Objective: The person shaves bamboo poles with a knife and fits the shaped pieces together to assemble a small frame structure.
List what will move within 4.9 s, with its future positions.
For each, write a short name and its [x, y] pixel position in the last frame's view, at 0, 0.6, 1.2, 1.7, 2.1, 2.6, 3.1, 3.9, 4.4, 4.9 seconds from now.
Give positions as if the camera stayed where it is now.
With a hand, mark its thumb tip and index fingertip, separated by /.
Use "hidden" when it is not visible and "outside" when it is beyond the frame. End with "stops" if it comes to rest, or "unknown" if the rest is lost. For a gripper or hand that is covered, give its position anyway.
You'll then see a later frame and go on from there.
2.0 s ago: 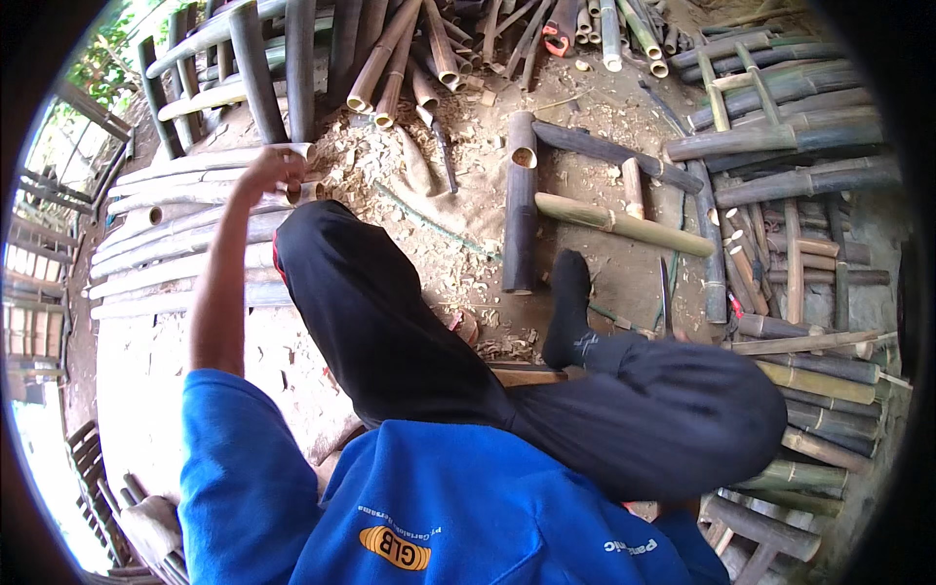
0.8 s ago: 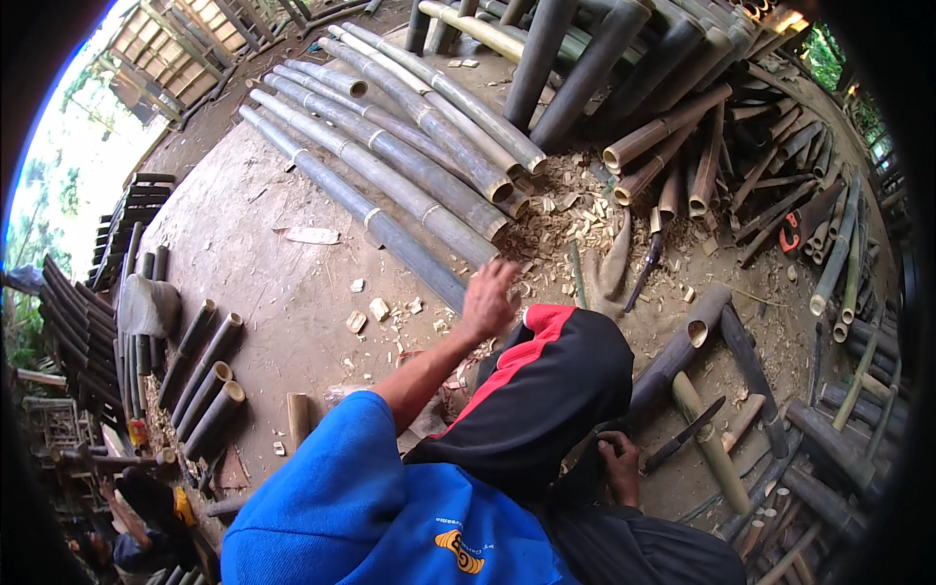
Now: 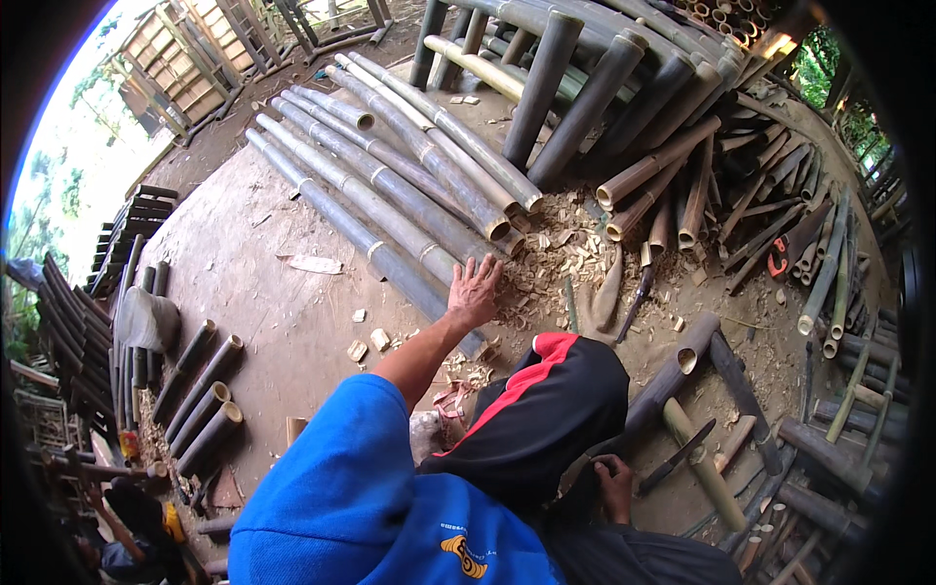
knife with dark handle: [677, 456] [677, 458] [681, 458] [678, 454] [676, 460] [675, 461] [682, 443] [669, 450] [683, 382] [635, 352]
left hand: [492, 300]/[500, 261] [478, 317]/[486, 276] [468, 294]/[450, 262] [442, 294]/[407, 283] [444, 290]/[410, 278] [436, 291]/[413, 281] [481, 233]/[475, 219] [619, 455]/[624, 441] [640, 419]/[652, 415] [621, 381]/[611, 384]
right hand: [598, 465]/[595, 461] [600, 464]/[596, 461] [603, 469]/[600, 466] [609, 459]/[600, 477] [608, 458]/[598, 481] [600, 450]/[586, 469] [657, 457]/[655, 465] [650, 462]/[654, 459] [671, 436]/[669, 432] [705, 463]/[701, 475]

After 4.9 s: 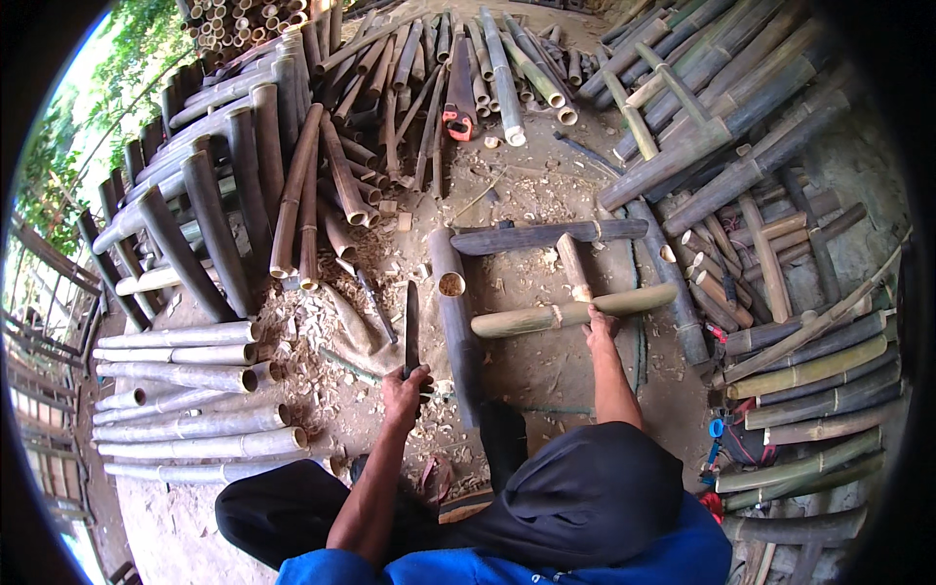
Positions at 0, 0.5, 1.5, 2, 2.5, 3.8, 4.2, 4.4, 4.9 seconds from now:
knife with dark handle: [411, 333] [391, 256] [447, 347] [449, 350] [448, 351] [446, 356] [444, 358] [452, 352] [453, 344]
frayed wooden club mallet: hidden hidden [640, 394] [555, 317] [543, 321] [529, 209] [470, 282] [529, 249] [574, 298]
left hand: [427, 361]/[427, 370] [379, 293]/[374, 302] [422, 354]/[407, 361] [425, 355]/[410, 363] [423, 358]/[408, 365] [423, 364]/[405, 371] [420, 370]/[408, 374] [429, 364]/[415, 369] [423, 343]/[407, 343]
right hand: [592, 300]/[605, 305] [627, 402]/[647, 387] [635, 404]/[628, 403] [565, 352]/[554, 340] [554, 361]/[548, 331] [492, 242]/[498, 198] [487, 315]/[488, 274] [502, 309]/[512, 277] [562, 343]/[568, 322]

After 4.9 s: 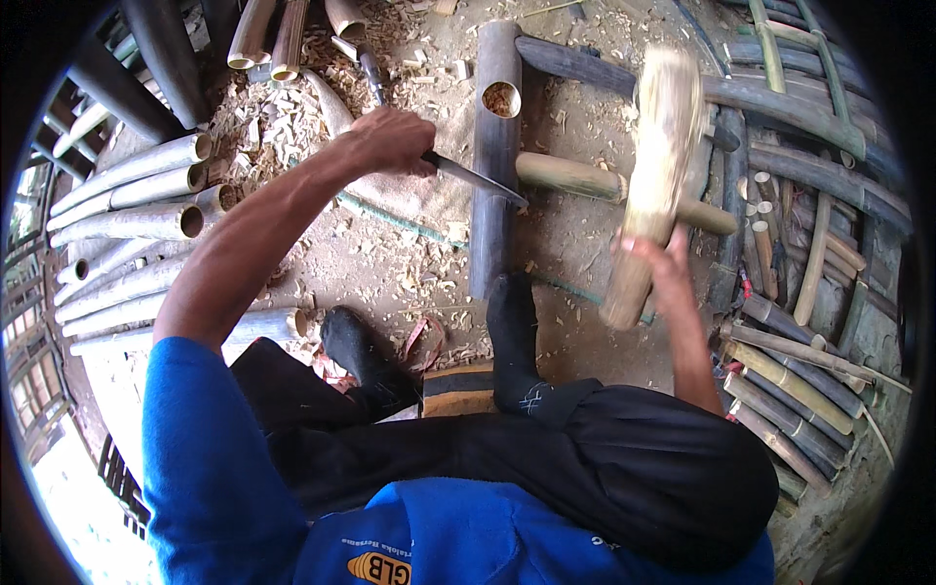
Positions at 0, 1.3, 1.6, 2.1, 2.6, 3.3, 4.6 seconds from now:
knife with dark handle: [471, 177] [565, 208] [552, 206] [539, 207] [544, 217] hidden [555, 254]
frayed wooden club mallet: [655, 187] [588, 266] stops
long pale grey-green bamboo pole: [129, 312] [129, 312] [129, 312] [138, 335] [143, 323] [215, 340] outside
left hand: [430, 168]/[407, 164] [452, 205]/[441, 195] [313, 179]/[310, 172] [202, 295]/[200, 311] [228, 270]/[221, 306] [234, 303]/[268, 258] unknown
right hand: [631, 241]/[637, 210] [559, 258]/[583, 234] [548, 261]/[565, 232] [552, 262]/[558, 235] [526, 291]/[524, 263] [607, 205]/[594, 187] [505, 223]/[507, 173]

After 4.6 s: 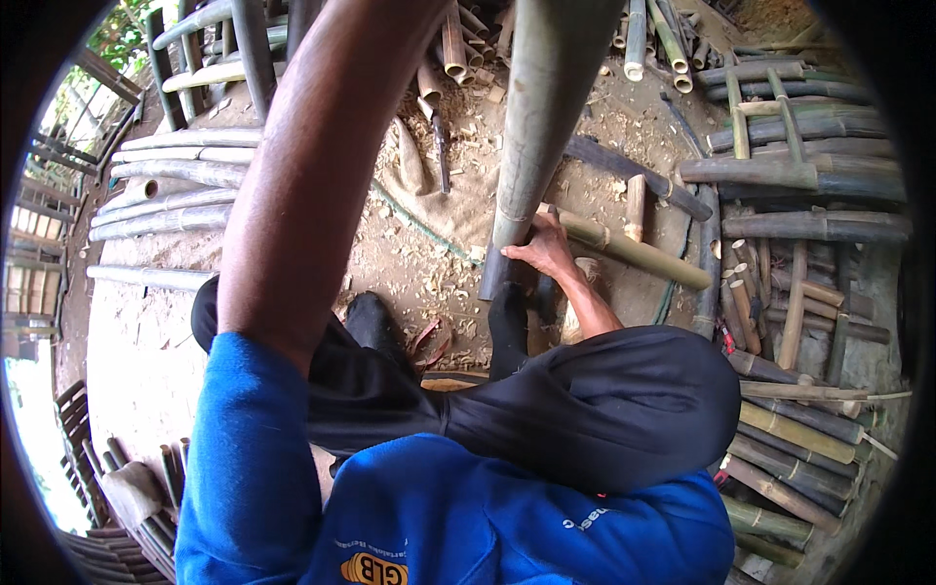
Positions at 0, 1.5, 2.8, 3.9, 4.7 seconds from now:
knife with dark handle: [547, 285] [567, 269] [576, 234] [527, 233] [459, 228]
long pale grey-green bamboo pole: [544, 95] [592, 202] [497, 60] [287, 241] [217, 260]
right hand: [509, 254]/[516, 218] [565, 304]/[576, 290] [555, 273]/[567, 248] [523, 274]/[538, 249] [473, 267]/[456, 256]

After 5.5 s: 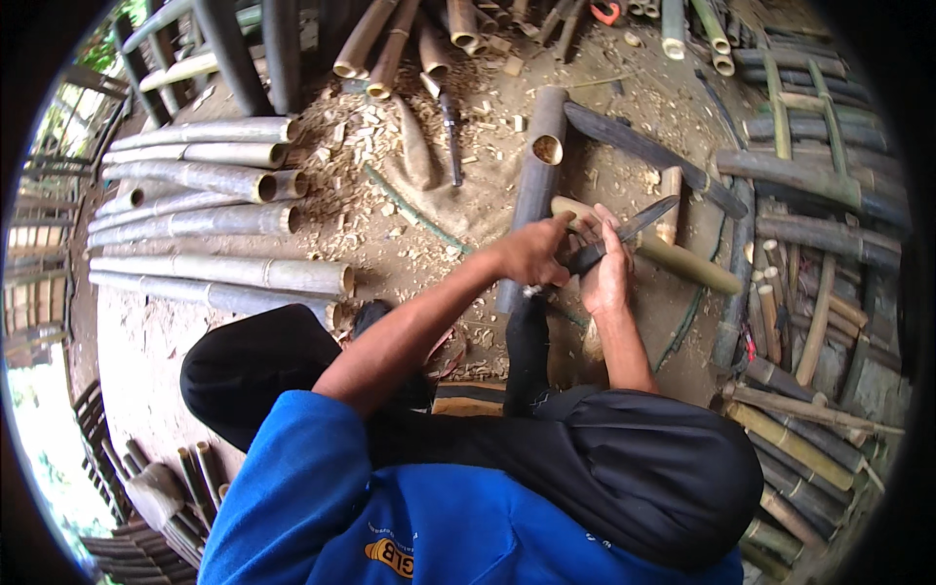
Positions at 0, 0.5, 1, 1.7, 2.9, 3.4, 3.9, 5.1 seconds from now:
knife with dark handle: [620, 234] [529, 154] [504, 210] [494, 267] [495, 265] [489, 262] [480, 255] [498, 271]
frayed wooden club mallet: [594, 339] [594, 339] [630, 322] [628, 272] [544, 334] [538, 298] [565, 264] [627, 158]
left hand: [562, 270]/[572, 219] [493, 172]/[482, 170] [474, 214]/[461, 206] [451, 278]/[446, 254] [445, 250]/[443, 251] [440, 250]/[438, 248] [443, 247]/[441, 243] [460, 275]/[453, 261]
right hand: [606, 222]/[594, 208] [594, 348]/[631, 339] [612, 362]/[620, 354] [614, 327]/[626, 307] [582, 305]/[570, 282] [579, 320]/[568, 292] [592, 295]/[579, 264] [637, 254]/[664, 216]

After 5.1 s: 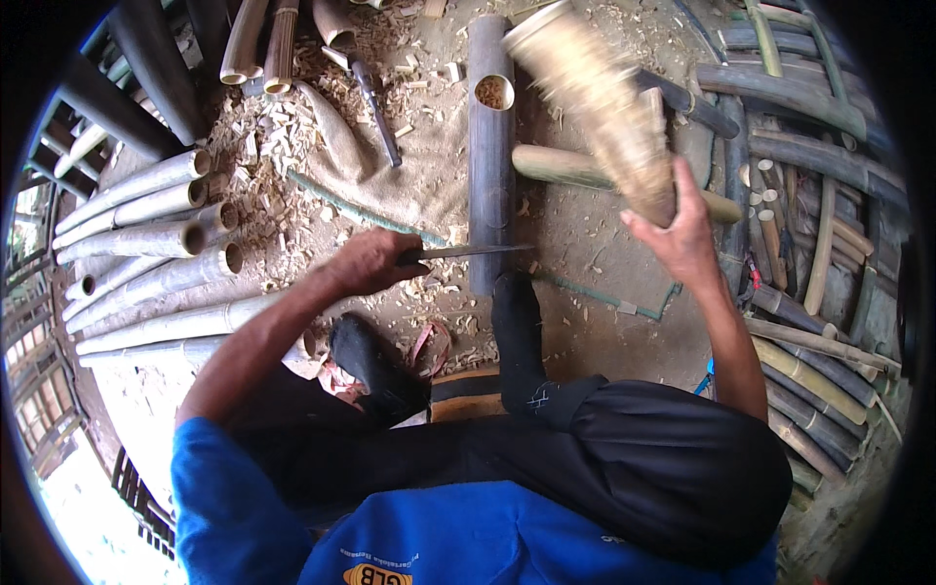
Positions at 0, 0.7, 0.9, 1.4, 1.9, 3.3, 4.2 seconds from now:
knife with dark handle: [465, 252] [460, 182] [457, 185] [465, 185] [469, 188] [458, 245] [456, 247]
frayed wooden club mallet: [603, 114] [617, 168] [616, 117] [652, 72] [636, 107] [613, 205] [527, 180]
left hand: [423, 268]/[412, 253] [430, 191]/[405, 194] [427, 193]/[398, 192] [434, 196]/[405, 193] [435, 201]/[403, 201] [411, 259]/[400, 243] [412, 264]/[400, 246]
right hand: [626, 216]/[653, 164] [617, 239]/[628, 184] [600, 213]/[626, 150] [585, 135]/[610, 80] [567, 164]/[585, 119] [607, 253]/[607, 235] [572, 266]/[585, 197]

